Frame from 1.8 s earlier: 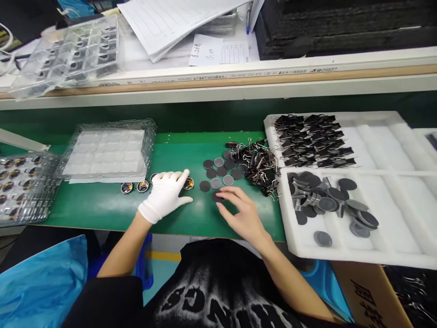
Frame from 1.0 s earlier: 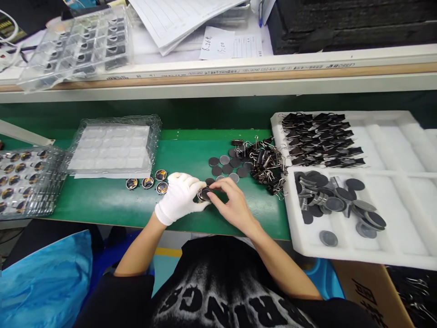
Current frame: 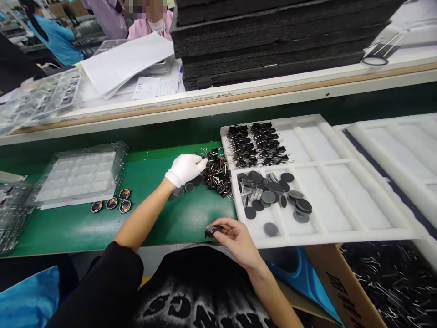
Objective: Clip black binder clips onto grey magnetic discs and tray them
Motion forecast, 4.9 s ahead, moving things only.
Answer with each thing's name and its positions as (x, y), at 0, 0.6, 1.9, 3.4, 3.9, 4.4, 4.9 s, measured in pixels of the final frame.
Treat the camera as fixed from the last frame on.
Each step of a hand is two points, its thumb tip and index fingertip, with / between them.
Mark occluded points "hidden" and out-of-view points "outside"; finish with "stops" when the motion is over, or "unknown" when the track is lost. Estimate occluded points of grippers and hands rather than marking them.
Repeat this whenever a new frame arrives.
round metal case with orange interior: (212, 233) (212, 223) (209, 205) (216, 222) (204, 233) hidden hidden
grey disc: (213, 231) (213, 220) (210, 203) (217, 221) (205, 231) (212, 222) (213, 222)
black binder clip: hidden (212, 207) (191, 209) (219, 203) (203, 218) (199, 227) (202, 221)
left hand: (205, 159)/(196, 171) (189, 203)/(191, 218) (186, 219)/(177, 226) (206, 200)/(207, 213) (196, 229)/(178, 227) (192, 235)/(173, 236) (196, 209)/(193, 235)
right hand: (213, 233)/(212, 227) (215, 223)/(215, 214) (209, 204)/(212, 199) (217, 218)/(217, 211) (200, 234)/(197, 227) (206, 227)/(203, 220) (212, 229)/(207, 217)

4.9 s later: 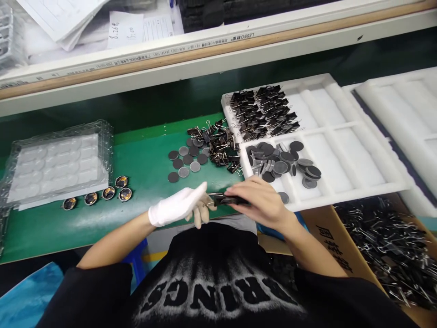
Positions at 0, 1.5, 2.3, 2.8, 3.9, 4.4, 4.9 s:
grey disc: (231, 199) (276, 168) (322, 96) (295, 85) hidden hidden hidden
black binder clip: (220, 199) (265, 168) (314, 97) (287, 87) (290, 90) stops
round metal case with orange interior: (125, 194) (125, 194) (125, 194) (125, 194) (125, 194) (125, 194) (165, 198)
round metal case with orange interior: (70, 203) (70, 203) hidden hidden (63, 209) (94, 203) (123, 197)
round metal case with orange interior: (109, 193) (109, 193) (109, 193) (109, 193) (109, 193) (141, 186) (147, 181)
round metal case with orange interior: (91, 198) (91, 198) (91, 198) (91, 198) (91, 198) (128, 191) (134, 185)
round metal case with orange interior: (122, 182) (122, 182) (122, 182) (122, 182) (122, 182) (129, 175) (130, 172)
left hand: (212, 187)/(210, 214) (259, 168)/(245, 179) (217, 195)/(218, 178) (205, 211)/(210, 201) (47, 209)/(55, 203) (138, 194)/(123, 186) (172, 201)/(161, 193)
right hand: (230, 205)/(225, 195) (275, 169)/(268, 165) (319, 100)/(313, 97) (296, 84)/(295, 80) unknown

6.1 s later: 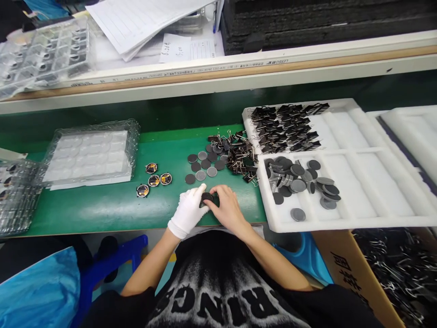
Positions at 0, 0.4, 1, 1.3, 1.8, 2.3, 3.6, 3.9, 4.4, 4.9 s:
round metal case with orange interior: (206, 200) (239, 199) (240, 195) (241, 204) (253, 196) (252, 201) hidden hidden hidden hidden
grey disc: (208, 197) (240, 197) (241, 193) (241, 203) (253, 193) (252, 198) (231, 198) (232, 207) (237, 199) (233, 193)
black binder clip: hidden hidden (237, 183) (231, 196) (232, 200) (239, 204) (229, 192) (227, 196) (225, 201) (228, 194)
left hand: (205, 203)/(205, 185) (239, 172)/(232, 168) (227, 177)/(224, 185) (220, 203)/(207, 201) (227, 205)/(209, 211) (234, 210)/(215, 216) (229, 186)/(235, 180) (234, 182)/(236, 184) (227, 147)/(229, 155) (230, 162)/(235, 154)
right hand: (207, 200)/(209, 194) (239, 198)/(239, 194) (237, 198)/(236, 192) (236, 207)/(234, 201) (251, 196)/(248, 191) (249, 203)/(244, 198) (232, 208)/(224, 203) (230, 208)/(227, 204) (227, 199)/(230, 196) (223, 195)/(224, 199)

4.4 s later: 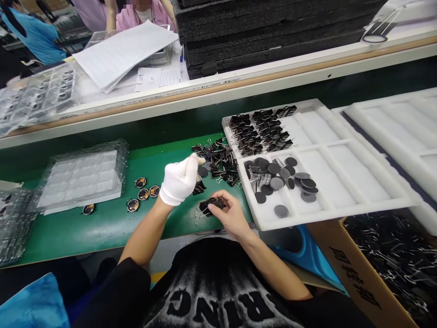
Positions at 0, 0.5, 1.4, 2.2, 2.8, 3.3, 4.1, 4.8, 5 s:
grey disc: (216, 203) (214, 198) (283, 159) (292, 110) hidden hidden hidden hidden hidden
black binder clip: (206, 207) (209, 199) (277, 160) (285, 112) hidden hidden hidden hidden hidden
black binder clip: (199, 187) (207, 191) hidden hidden hidden hidden hidden hidden hidden
round metal case with orange interior: (154, 191) (154, 191) (154, 191) (154, 191) (155, 194) (162, 189) (214, 196) (224, 205) (237, 198)
grey disc: hidden hidden hidden hidden (290, 163) (301, 154) (211, 197) (225, 202) (237, 195)
left hand: (195, 158)/(204, 164) (206, 170)/(212, 162) (204, 192)/(214, 180) (209, 207)/(212, 195) (157, 201)/(145, 186) (169, 192)/(161, 183) (218, 200)/(215, 191) (223, 214)/(224, 193) (218, 178)/(220, 168)
right hand: (207, 205)/(211, 202) (204, 201)/(205, 205) (277, 171)/(270, 161) (289, 116)/(287, 107) (291, 170)/(286, 162) (295, 156)/(296, 154) (218, 204)/(215, 203) (220, 205)/(219, 197) (236, 192)/(234, 189)

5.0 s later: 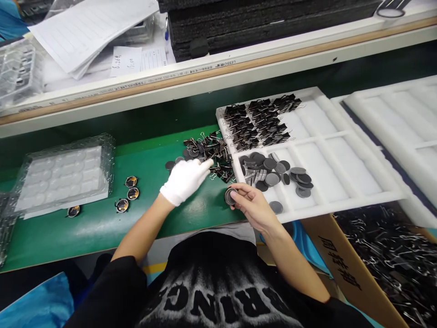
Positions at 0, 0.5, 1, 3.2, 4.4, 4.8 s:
round metal case with orange interior: (231, 197) (220, 200) (205, 206) hidden hidden hidden
grey disc: (231, 195) (220, 198) (207, 202) (214, 193) (213, 203) (210, 203)
black binder clip: hidden (215, 177) (203, 192) (211, 190) (217, 206) (216, 207)
left hand: (211, 175)/(214, 164) (208, 178)/(205, 176) (196, 173)/(198, 181) (204, 162)/(213, 174) (207, 167)/(203, 180) (201, 162)/(200, 182)
right hand: (230, 192)/(228, 187) (223, 197)/(223, 192) (200, 208)/(203, 201) (211, 199)/(217, 184) (208, 204)/(203, 196) (205, 206)/(210, 201)

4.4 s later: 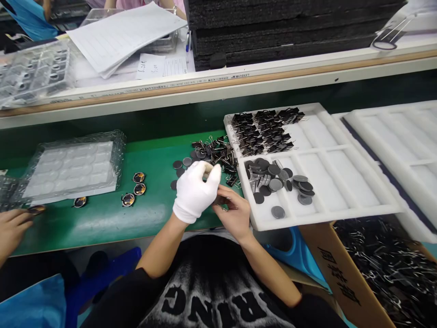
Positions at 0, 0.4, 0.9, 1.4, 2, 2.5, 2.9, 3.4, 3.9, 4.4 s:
grey disc: (220, 200) (217, 200) (213, 195) (217, 196) (221, 196) (225, 188) (248, 202) (299, 117) hidden hidden
black binder clip: (223, 204) (222, 204) (219, 200) (222, 202) (227, 201) (232, 191) (254, 206) (295, 117) (295, 124) (295, 124)
black binder clip: hidden (212, 191) (206, 187) (212, 189) (216, 190) (219, 184) (242, 198) (287, 117) (288, 125) (288, 125)
left hand: (217, 165)/(213, 177) (214, 159)/(211, 178) (197, 145)/(197, 172) (208, 153)/(202, 173) (203, 150)/(209, 172) (218, 166)/(219, 179) (243, 179)/(244, 192) (217, 211)/(219, 221) (198, 204)/(203, 201) (147, 188)/(134, 182)
right hand: (214, 202)/(211, 193) (212, 203)/(217, 198) (212, 197)/(216, 195) (214, 196)/(217, 194) (216, 195)/(222, 191) (250, 186)/(233, 181) (257, 196)/(249, 191) (306, 119)/(298, 117) (296, 137)/(297, 131) (305, 170)/(297, 169)

